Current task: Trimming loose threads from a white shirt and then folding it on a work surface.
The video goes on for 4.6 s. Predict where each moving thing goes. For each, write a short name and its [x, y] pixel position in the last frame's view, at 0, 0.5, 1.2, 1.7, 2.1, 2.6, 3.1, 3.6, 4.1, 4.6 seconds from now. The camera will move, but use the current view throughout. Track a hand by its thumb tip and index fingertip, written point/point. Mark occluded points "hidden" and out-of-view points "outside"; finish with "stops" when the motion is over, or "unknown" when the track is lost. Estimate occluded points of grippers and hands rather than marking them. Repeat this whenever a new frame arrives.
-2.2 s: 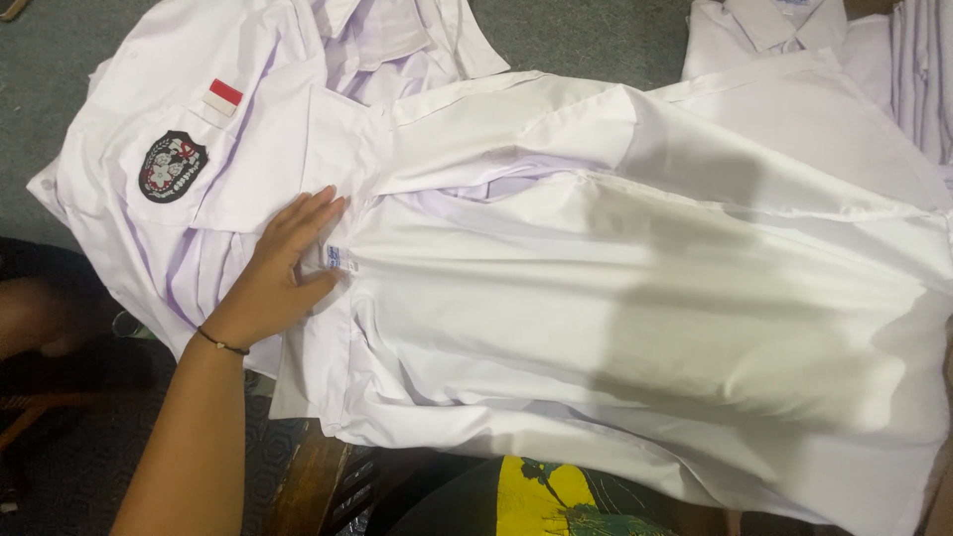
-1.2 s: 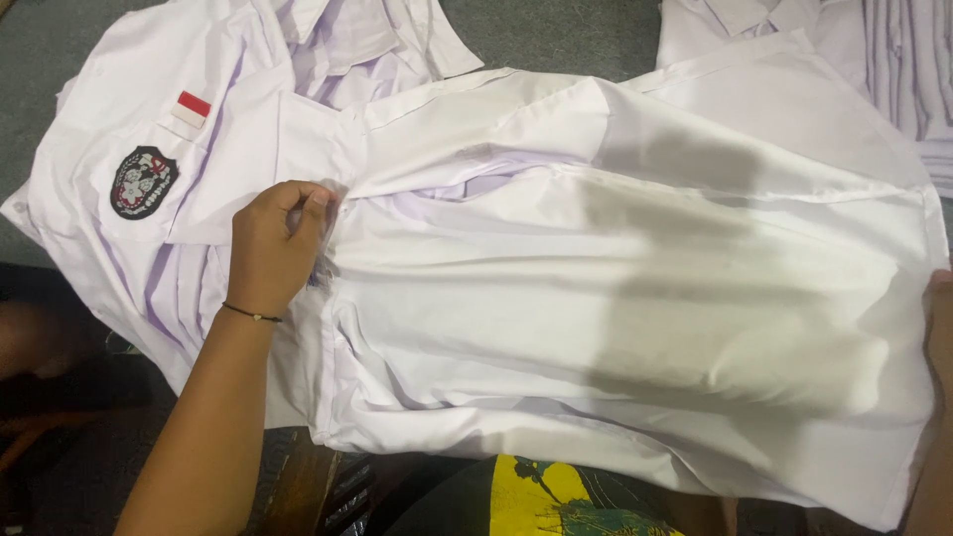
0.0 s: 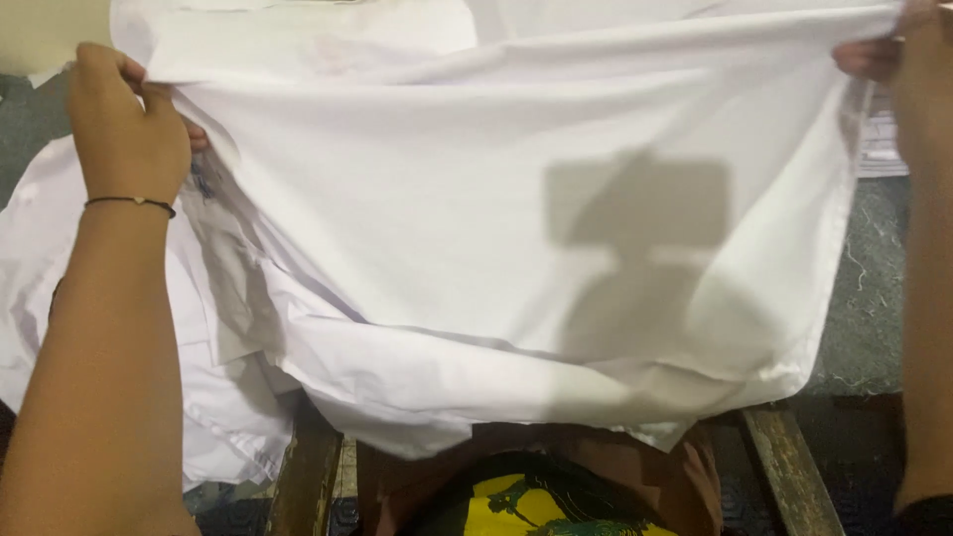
white short-sleeved shirt with blue neck label: [499, 216] [479, 229] [480, 237] [487, 237] [489, 235] [479, 224] [481, 225] [469, 224] [473, 221] [478, 234]
left hand: [137, 98]/[139, 84] [234, 153]/[211, 125] [341, 253]/[320, 228] [298, 210]/[307, 195] [280, 174]/[299, 162] [480, 294]/[475, 260] [465, 288]/[460, 286] [513, 75]/[502, 54] [519, 128]/[509, 133] [529, 176]/[545, 160]
right hand: [898, 20]/[869, 33] [774, 66]/[788, 57] [766, 229]/[781, 252] [821, 186]/[827, 202] [811, 159]/[819, 167] [781, 268]/[802, 291] [808, 269]/[815, 288] [802, 261]/[800, 276] [789, 260]/[792, 278] [782, 262]/[791, 286]

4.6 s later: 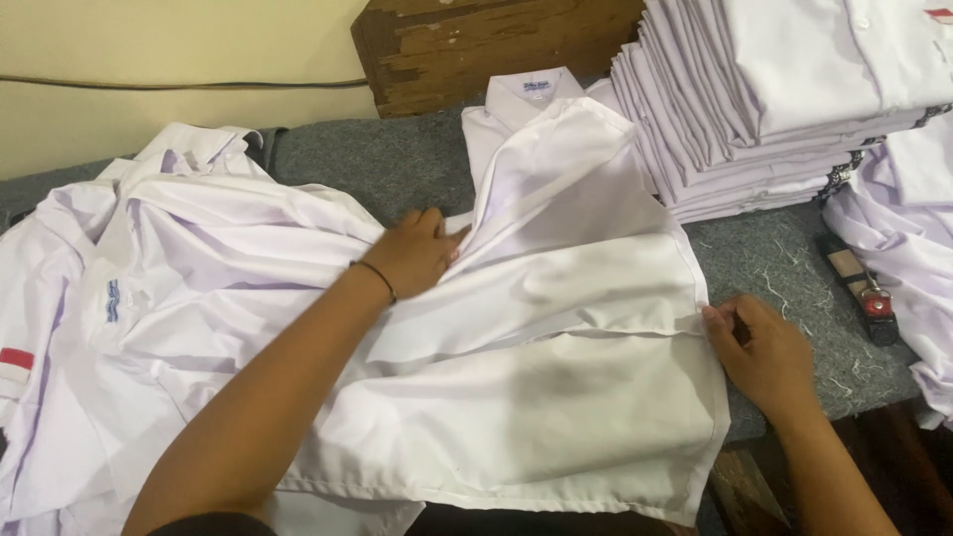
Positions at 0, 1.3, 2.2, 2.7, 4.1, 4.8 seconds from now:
white short-sleeved shirt with blue neck label: [410, 320] [406, 340] [405, 339] [410, 339] [451, 352] [409, 324]
black and pink thread snips: hidden hidden hidden hidden [741, 390] [837, 348]
left hand: [454, 254]/[470, 233] [561, 265]/[551, 216] [576, 286]/[583, 279] [539, 247]/[543, 252] [715, 343]/[717, 341] [715, 347]/[719, 324]
right hand: [708, 313]/[722, 334] [708, 318]/[720, 331] [706, 324]/[716, 328] [727, 306]/[720, 324] [793, 361]/[712, 341] [823, 342]/[795, 346]

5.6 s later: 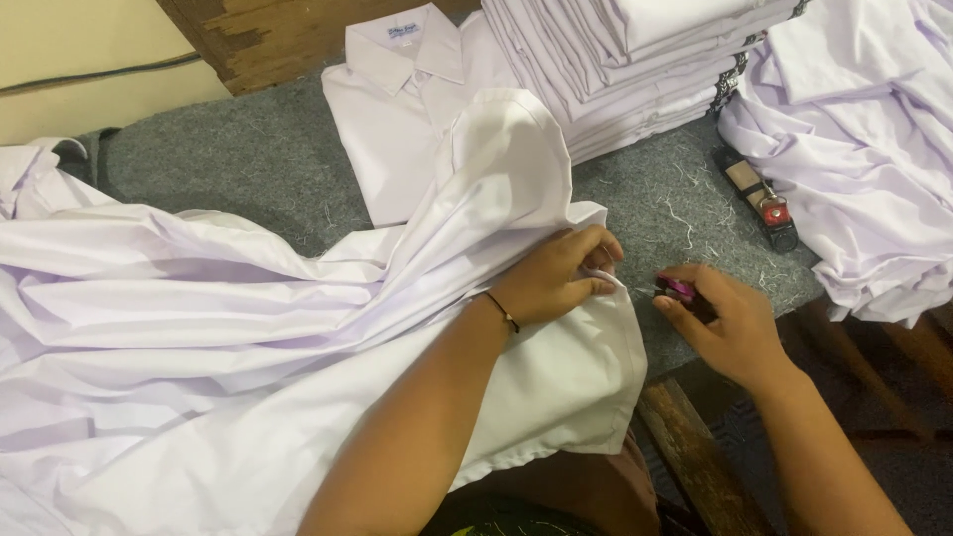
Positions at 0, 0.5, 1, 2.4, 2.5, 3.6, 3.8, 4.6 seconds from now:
black and pink thread snips: [677, 292] [671, 279] [657, 284] [656, 285] [655, 285] [675, 259] [673, 266] [657, 279]
left hand: [612, 287]/[615, 263] [603, 283]/[616, 251] [604, 281]/[614, 249] [598, 280]/[610, 247] [597, 281]/[610, 246] [591, 296]/[631, 242] [587, 302]/[632, 246] [597, 298]/[625, 244]
right hand: [660, 301]/[664, 278] [644, 287]/[633, 267] [635, 293]/[625, 272] [628, 291]/[621, 278] [628, 292]/[622, 277] [662, 265]/[653, 251] [658, 269]/[654, 256] [622, 289]/[622, 277]

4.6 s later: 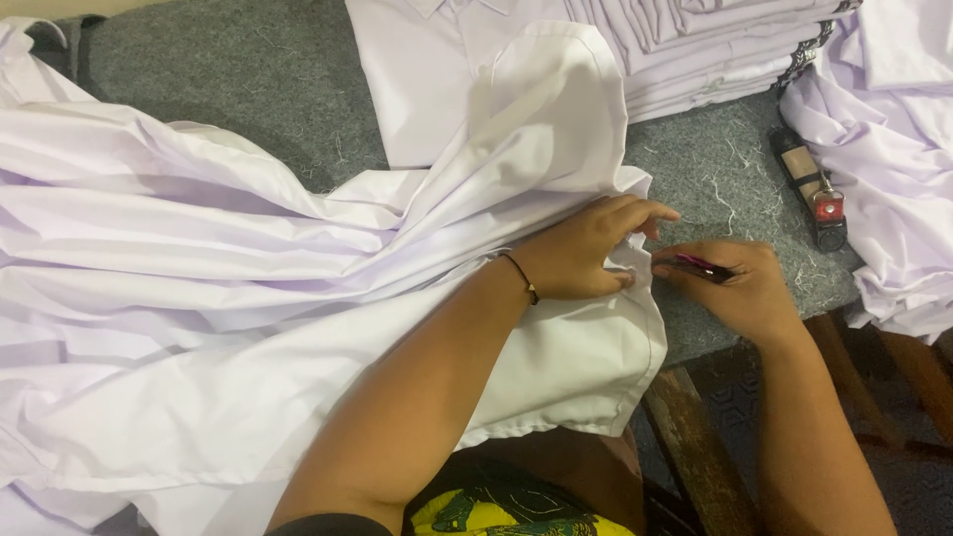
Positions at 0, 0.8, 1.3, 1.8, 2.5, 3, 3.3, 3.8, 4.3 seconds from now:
left hand: [630, 279]/[675, 224] [615, 268]/[666, 223] [627, 252]/[655, 231] [610, 258]/[624, 249] [603, 264]/[601, 265] [601, 272]/[608, 270] [610, 273]/[606, 269] [639, 227]/[626, 238] [646, 224]/[669, 216]
right hand: [659, 273]/[660, 260] [681, 252]/[679, 263] [654, 281]/[664, 274] [658, 276]/[668, 280] stops

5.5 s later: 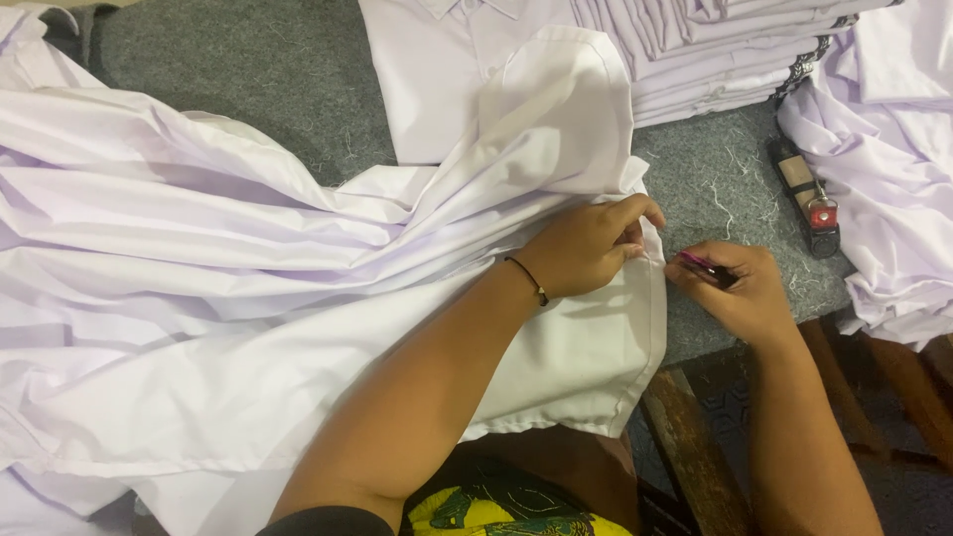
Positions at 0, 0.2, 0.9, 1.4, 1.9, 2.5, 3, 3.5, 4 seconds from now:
black and pink thread snips: [706, 270] [706, 268] [708, 267] [675, 264] [687, 260] [685, 260] [684, 256] [728, 241] [726, 251]
left hand: [635, 250]/[655, 230] [634, 247]/[661, 229] [632, 263]/[630, 254] [629, 262]/[638, 247] [630, 263]/[640, 244] [619, 261]/[649, 225] [623, 274]/[650, 213] [624, 269]/[650, 214] [636, 265]/[655, 217]
right hand: [669, 272]/[676, 277] [672, 271]/[673, 275] [673, 266]/[679, 277] [645, 274]/[651, 252] [663, 253]/[659, 244] [653, 256]/[654, 236] [649, 256]/[652, 237] [693, 224]/[686, 237] [688, 238]/[680, 281]

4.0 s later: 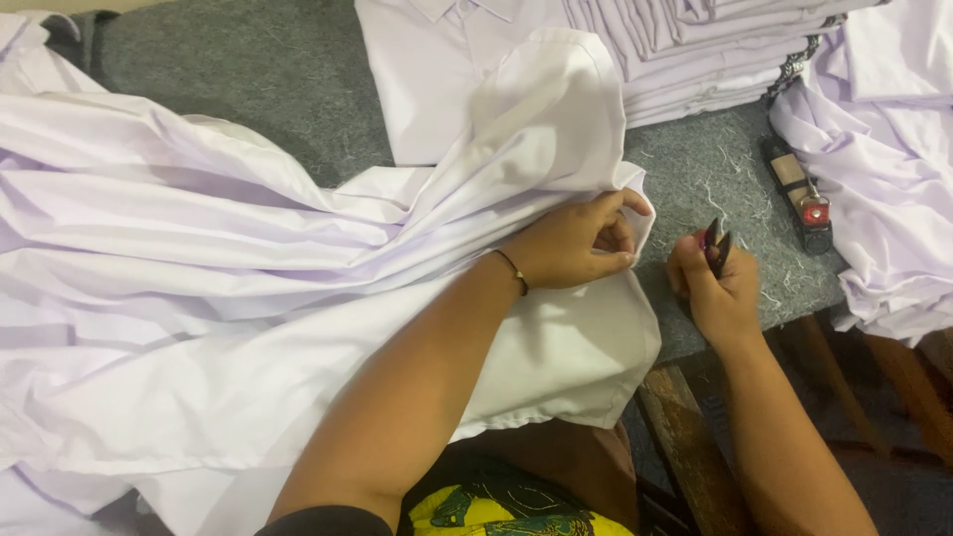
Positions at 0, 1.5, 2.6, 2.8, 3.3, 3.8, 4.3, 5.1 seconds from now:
white short-sleeved shirt with blue neck label: [317, 286] [360, 305] [358, 314] [338, 336] stops
black and pink thread snips: [716, 249] [735, 219] [729, 225] [614, 287] [423, 364] [419, 367] [419, 368] [410, 377]
left hand: [628, 264]/[647, 216] [328, 531]/[333, 491] [331, 419]/[333, 429] [357, 427]/[352, 401] [351, 412]/[357, 405] [330, 394]/[338, 398] [316, 395]/[330, 411] outside
right hand: [679, 236]/[672, 279] [692, 226]/[723, 238] [674, 234]/[709, 240] [564, 287]/[594, 293] [398, 395]/[415, 388] [391, 404]/[411, 392] [390, 406]/[409, 391] [380, 418]/[410, 394]

